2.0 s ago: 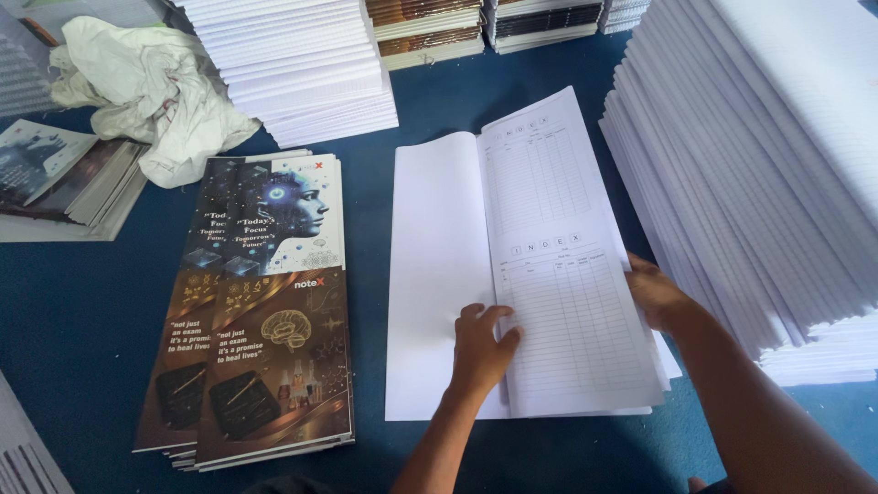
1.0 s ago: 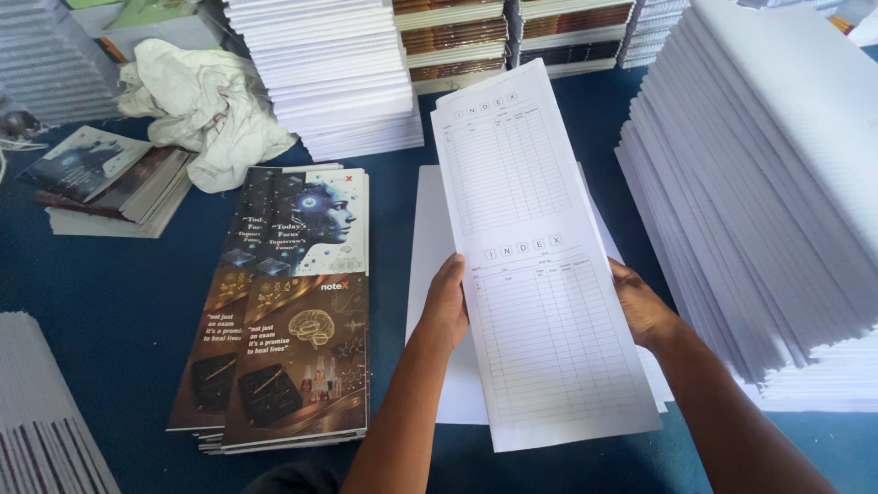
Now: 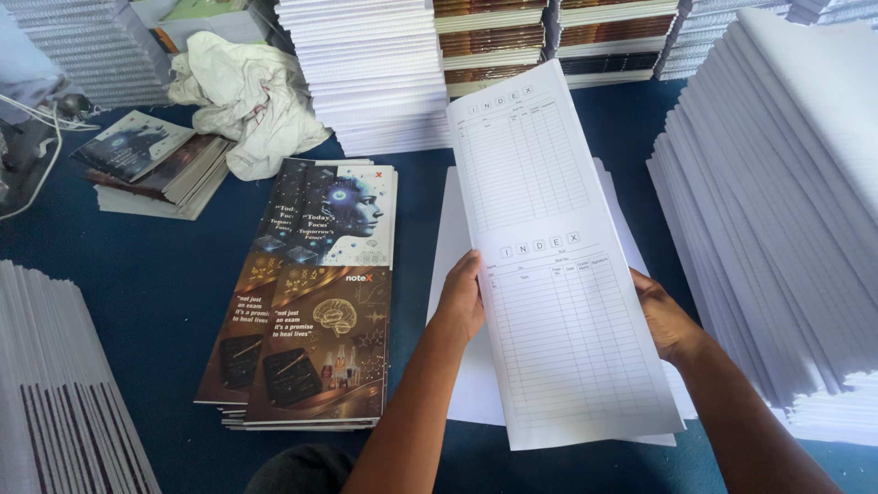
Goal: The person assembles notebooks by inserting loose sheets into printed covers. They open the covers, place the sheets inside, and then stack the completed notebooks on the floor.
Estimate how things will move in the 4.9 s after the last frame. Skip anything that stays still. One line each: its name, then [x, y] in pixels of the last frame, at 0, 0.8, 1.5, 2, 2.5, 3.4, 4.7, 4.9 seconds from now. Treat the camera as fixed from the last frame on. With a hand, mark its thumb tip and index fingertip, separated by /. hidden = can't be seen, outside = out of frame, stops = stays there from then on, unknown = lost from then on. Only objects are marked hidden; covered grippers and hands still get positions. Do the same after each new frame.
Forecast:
folded bundle of white index sheets: [554, 261] [552, 265] [546, 259] [564, 258] [582, 277] [579, 285] [581, 309] [583, 309]
left hand: [474, 252]/[493, 251] [480, 253]/[488, 260] [497, 251]/[496, 248] [514, 245]/[511, 242] [535, 259]/[539, 256] [539, 268]/[538, 272] [537, 360]/[537, 365] [537, 360]/[538, 367]
right hand: [601, 285]/[591, 274] [599, 288]/[595, 270] [591, 283]/[584, 266] [645, 245]/[614, 256] [616, 263]/[602, 267] [608, 267]/[613, 253] [602, 318]/[609, 315] [605, 317]/[610, 310]

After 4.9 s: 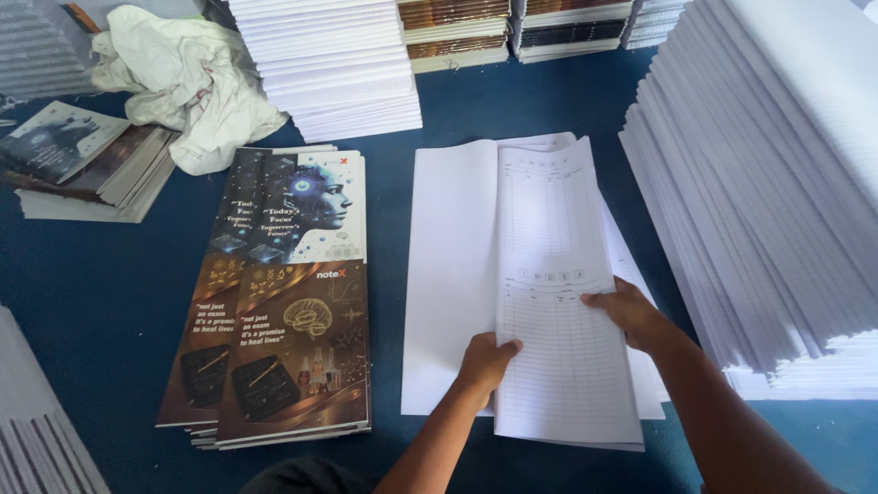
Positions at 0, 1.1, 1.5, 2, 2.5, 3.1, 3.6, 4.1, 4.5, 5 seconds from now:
folded bundle of white index sheets: [560, 287] [556, 282] [555, 284] [554, 283] [556, 280] [589, 246] [601, 229] [563, 246] [555, 260] [576, 283]
printed noteX notebook cover: [302, 280] [303, 283] [317, 275] [403, 273] [431, 285] [429, 276] [429, 273] [448, 271] [464, 264] [499, 273]
left hand: [517, 342]/[518, 348] [384, 321]/[336, 302] [386, 301]/[377, 305] [449, 296]/[442, 294] [466, 306]/[464, 307] [478, 285]/[470, 291] [485, 294]/[480, 300] [501, 291]/[495, 301] [520, 295]/[511, 305] [524, 296]/[516, 294]
right hand: [582, 293]/[586, 286] [580, 290]/[585, 281] [581, 292]/[584, 282] [579, 292]/[582, 283] [582, 289]/[587, 280] [613, 260]/[621, 243] [631, 244]/[639, 225] [586, 260]/[595, 243] [567, 268]/[568, 253] [559, 278]/[555, 263]

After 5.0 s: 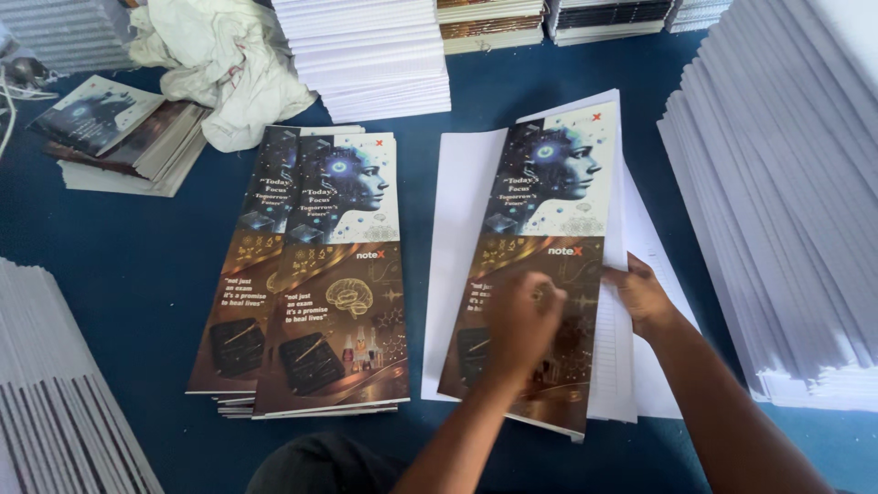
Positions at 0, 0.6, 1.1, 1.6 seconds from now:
folded bundle of white index sheets: [612, 274] [615, 257] stops
left hand: [561, 284]/[553, 282] [480, 270]/[473, 244] stops

